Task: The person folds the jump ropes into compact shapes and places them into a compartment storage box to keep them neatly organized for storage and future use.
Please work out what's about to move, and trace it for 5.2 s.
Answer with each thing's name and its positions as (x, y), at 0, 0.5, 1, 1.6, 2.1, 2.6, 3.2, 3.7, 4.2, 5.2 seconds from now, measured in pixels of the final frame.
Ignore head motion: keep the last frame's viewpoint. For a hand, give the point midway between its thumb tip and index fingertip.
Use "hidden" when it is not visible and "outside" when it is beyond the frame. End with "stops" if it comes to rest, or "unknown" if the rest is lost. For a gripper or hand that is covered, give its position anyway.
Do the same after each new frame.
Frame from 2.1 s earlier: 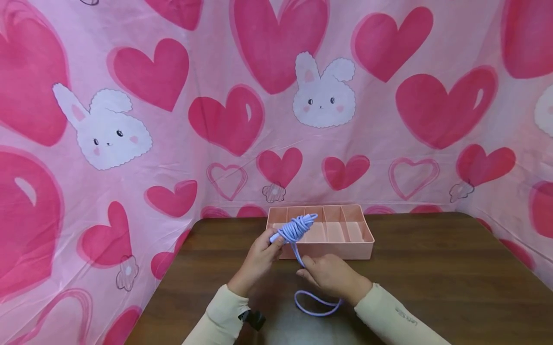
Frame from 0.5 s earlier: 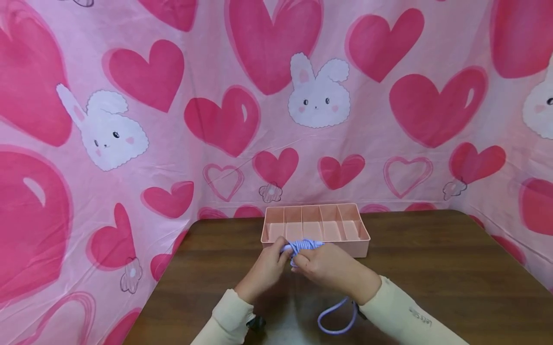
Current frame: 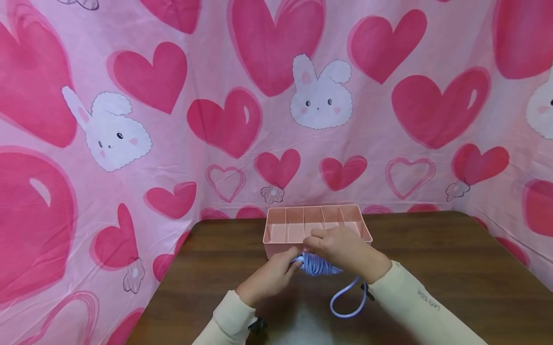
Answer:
lavender jump rope: (317, 265) (323, 282) (312, 264) (300, 236) (293, 232) (298, 237) (306, 257) (318, 271) (306, 251) (292, 232)
left hand: (303, 267) (308, 279) (299, 267) (288, 245) (281, 237) (285, 244) (298, 258) (303, 269) (294, 253) (277, 235)
right hand: (307, 254) (308, 257) (309, 257) (309, 279) (298, 299) (294, 280) (302, 248) (307, 237) (308, 246) (296, 253)

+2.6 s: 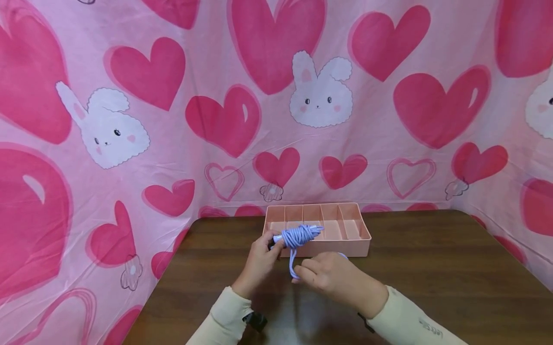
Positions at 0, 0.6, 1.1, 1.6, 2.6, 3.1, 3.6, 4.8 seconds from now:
lavender jump rope: (297, 236) (306, 255) (317, 269) (305, 249) (291, 231) (291, 236) (285, 246) (299, 261)
left hand: (285, 242) (297, 256) (302, 267) (294, 252) (276, 233) (278, 237) (289, 248) (294, 251)
right hand: (294, 279) (301, 247) (306, 236) (307, 245) (295, 251) (284, 277) (287, 265) (294, 257)

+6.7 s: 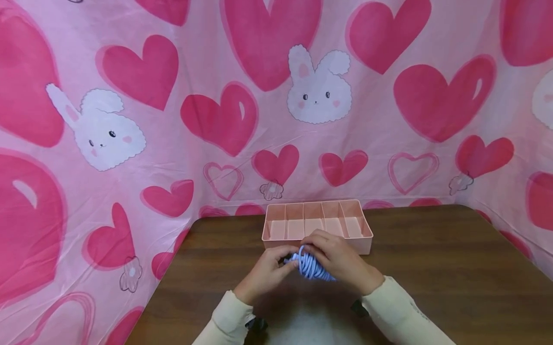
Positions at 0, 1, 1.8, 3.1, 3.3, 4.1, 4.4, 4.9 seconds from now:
lavender jump rope: (311, 265) (313, 256) (310, 270) (298, 262) (300, 264) (302, 250) (291, 245) (291, 251)
left hand: (303, 261) (311, 253) (308, 250) (299, 255) (301, 259) (290, 252) (278, 239) (279, 230)
right hand: (303, 251) (315, 235) (307, 241) (308, 242) (308, 242) (316, 238) (309, 249) (297, 265)

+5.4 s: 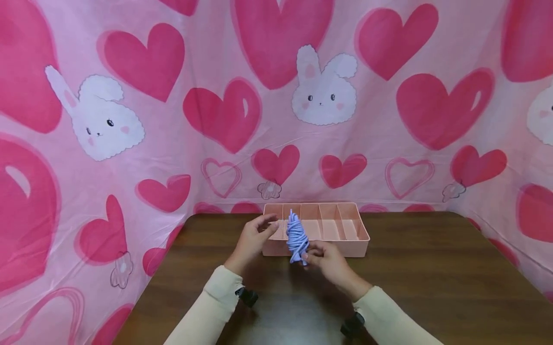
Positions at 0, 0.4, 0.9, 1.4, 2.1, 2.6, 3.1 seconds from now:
lavender jump rope: (296, 238) (308, 220) (312, 216) (312, 223) (307, 227) stops
left hand: (277, 222) (258, 221) (264, 228) stops
right hand: (302, 254) (312, 236) (321, 222) (320, 223) (308, 231) (319, 223) (315, 231)

